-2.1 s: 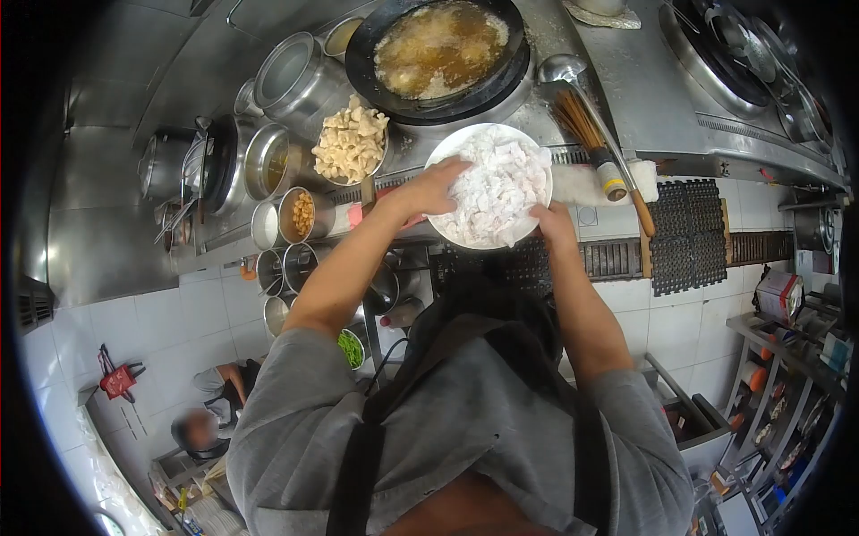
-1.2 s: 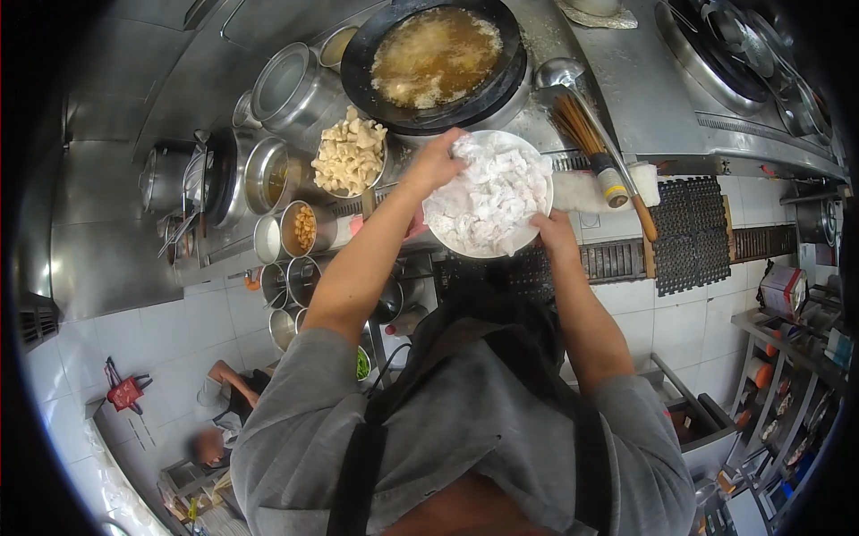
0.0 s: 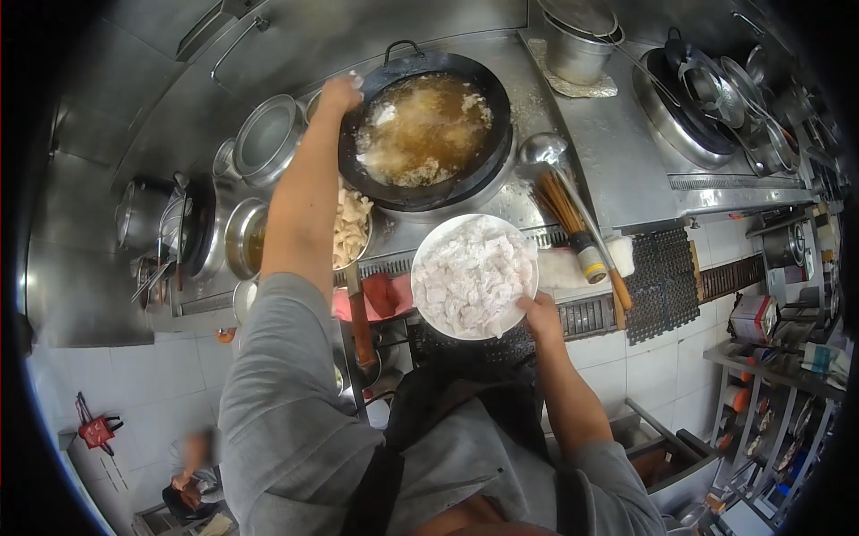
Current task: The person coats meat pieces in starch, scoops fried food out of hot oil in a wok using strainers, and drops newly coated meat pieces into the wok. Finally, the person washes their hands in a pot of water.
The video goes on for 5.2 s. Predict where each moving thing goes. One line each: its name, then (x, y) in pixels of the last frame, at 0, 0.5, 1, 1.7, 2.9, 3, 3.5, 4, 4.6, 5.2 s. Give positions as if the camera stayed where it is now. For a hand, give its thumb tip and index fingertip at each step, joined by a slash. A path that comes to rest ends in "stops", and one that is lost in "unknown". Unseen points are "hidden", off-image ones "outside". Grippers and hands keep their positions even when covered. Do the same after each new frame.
handful of starch-coated meat: hidden hidden (457, 264) (469, 256) (430, 159) (430, 159) (445, 102) hidden hidden hidden
left hand: (359, 87)/(353, 81) (450, 292)/(467, 259) (457, 274)/(460, 256) (473, 270)/(472, 246) (432, 164)/(425, 143) (430, 166)/(426, 143) (439, 88)/(447, 76) (478, 54)/(475, 25) (523, 246)/(529, 230) (484, 263)/(497, 242)

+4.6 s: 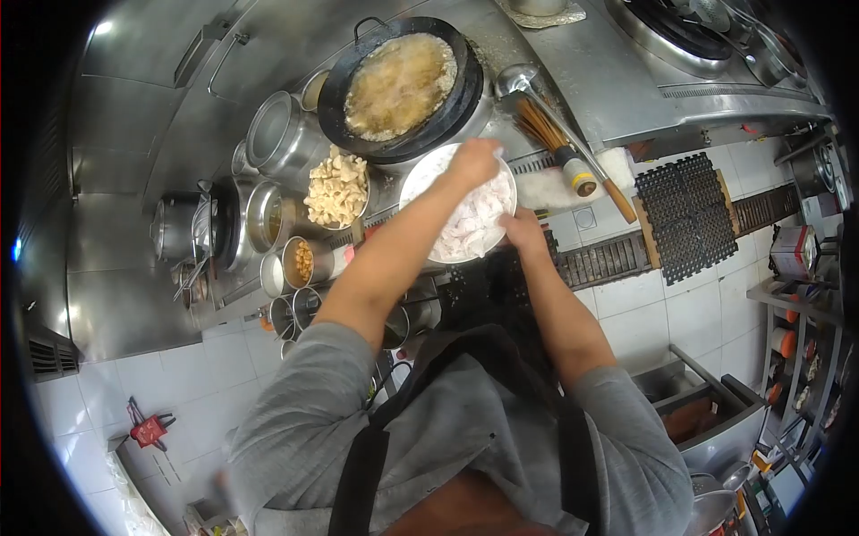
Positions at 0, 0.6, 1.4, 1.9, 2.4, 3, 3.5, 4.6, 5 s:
handful of starch-coated meat: hidden (459, 173) (421, 170) (441, 190) (425, 177) (366, 120) (336, 58) hidden hidden
left hand: (492, 163)/(496, 148) (456, 186)/(466, 165) (428, 182)/(426, 166) (441, 203)/(440, 176) (426, 191)/(425, 169) (370, 117)/(364, 104) (332, 57)/(326, 50) (455, 195)/(455, 160) (441, 183)/(442, 162)

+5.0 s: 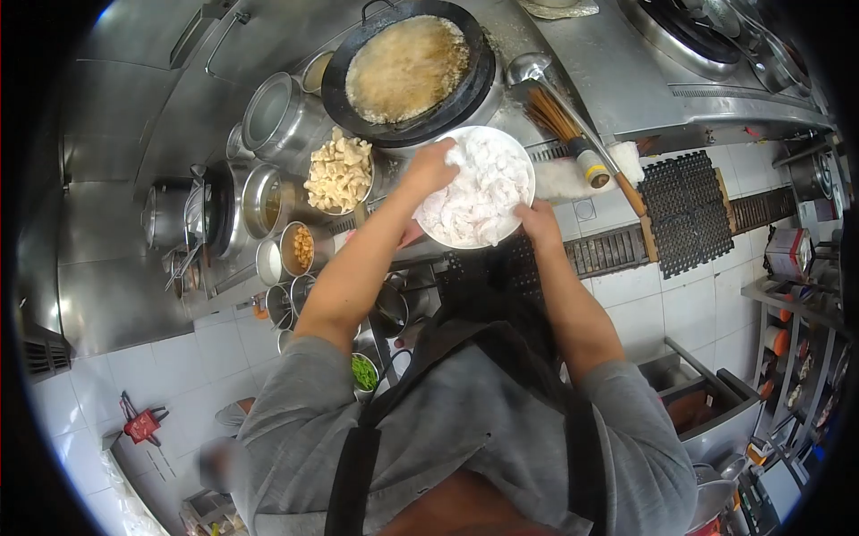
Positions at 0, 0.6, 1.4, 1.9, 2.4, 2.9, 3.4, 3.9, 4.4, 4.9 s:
handful of starch-coated meat: (455, 155) (473, 168) (432, 111) (430, 56) hidden hidden hidden hidden hidden hidden
left hand: (457, 169)/(458, 147) (473, 183)/(477, 159) (439, 129)/(442, 104) (429, 51)/(422, 32) outside (434, 212)/(443, 186) (467, 232)/(473, 193) (461, 175)/(455, 155) (452, 183)/(457, 159) (440, 165)/(436, 146)

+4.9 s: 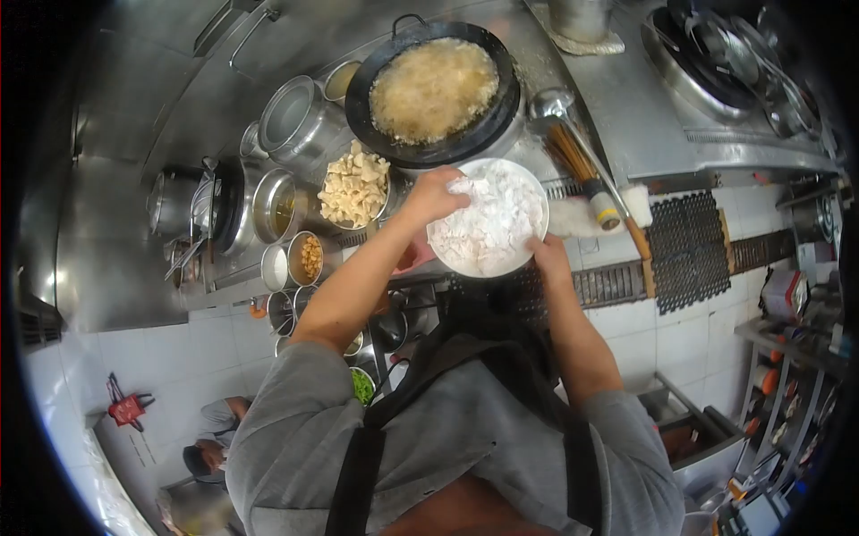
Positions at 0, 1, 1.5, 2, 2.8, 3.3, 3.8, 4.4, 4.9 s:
handful of starch-coated meat: (460, 186) (415, 68) hidden hidden hidden hidden hidden hidden hidden
handful of starch-coated meat: hidden hidden hidden hidden (476, 193) (498, 214) (465, 189) (433, 86) (429, 31)
left hand: (462, 197)/(459, 177) (396, 28)/(394, 18) (449, 239)/(443, 219) (488, 248)/(493, 212) (480, 205)/(474, 183) (487, 220)/(503, 189) (466, 201)/(467, 181) (441, 88)/(433, 80) outside

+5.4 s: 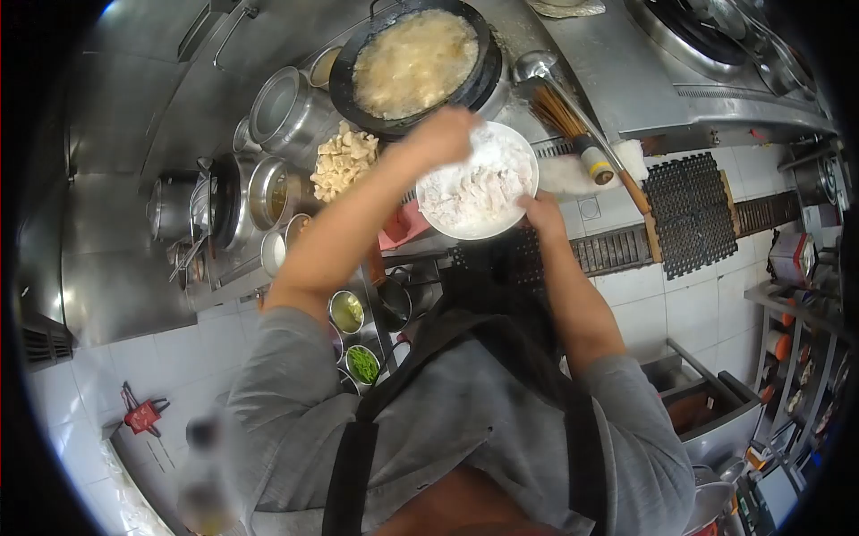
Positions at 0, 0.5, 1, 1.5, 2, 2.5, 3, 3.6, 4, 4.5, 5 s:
handful of starch-coated meat: hidden (472, 167) (475, 169) (480, 176) (457, 160) (439, 155) (382, 86) (369, 43) hidden hidden hidden
left hand: (466, 149)/(480, 125) (469, 187)/(475, 162) (470, 179)/(479, 159) (469, 202)/(489, 176) (456, 176)/(456, 152) (444, 173)/(446, 153) (385, 88)/(383, 77) (340, 16)/(336, 8) (446, 115)/(463, 106) (486, 170)/(487, 145) (484, 178)/(490, 156)

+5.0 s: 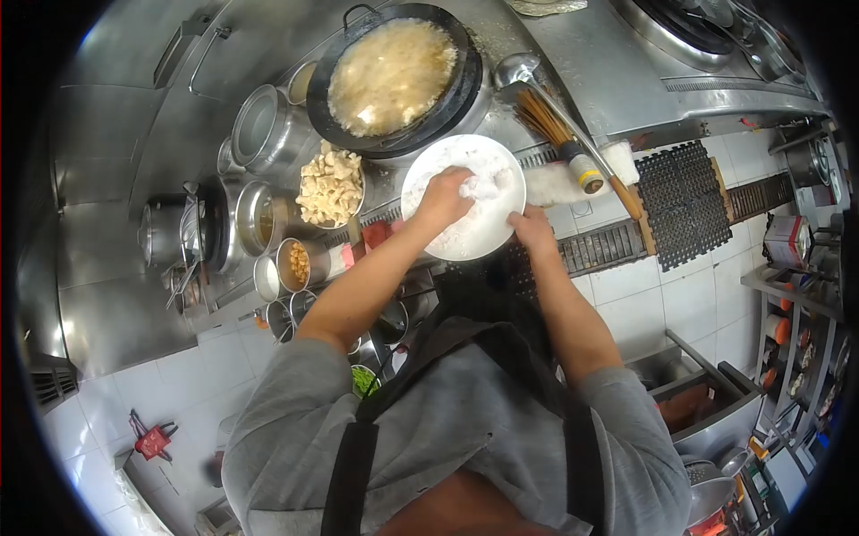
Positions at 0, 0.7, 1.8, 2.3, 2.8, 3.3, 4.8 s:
round white plate: (463, 197) (464, 196) (681, 405) (521, 472) (482, 501) (495, 522) hidden
handful of starch-coated meat: (471, 189) (413, 72) hidden hidden hidden hidden hidden
left hand: (470, 198)/(474, 175) (408, 68)/(404, 59) (685, 247)/(705, 235) (692, 328)/(704, 334) (694, 315)/(709, 321) (685, 301)/(700, 299) (530, 247)/(512, 229)
right hand: (513, 219)/(509, 212) (515, 219)/(509, 214) (639, 439)/(644, 428) (477, 471)/(486, 470) (468, 488)/(467, 487) (509, 445)/(504, 438) (711, 148)/(707, 136)

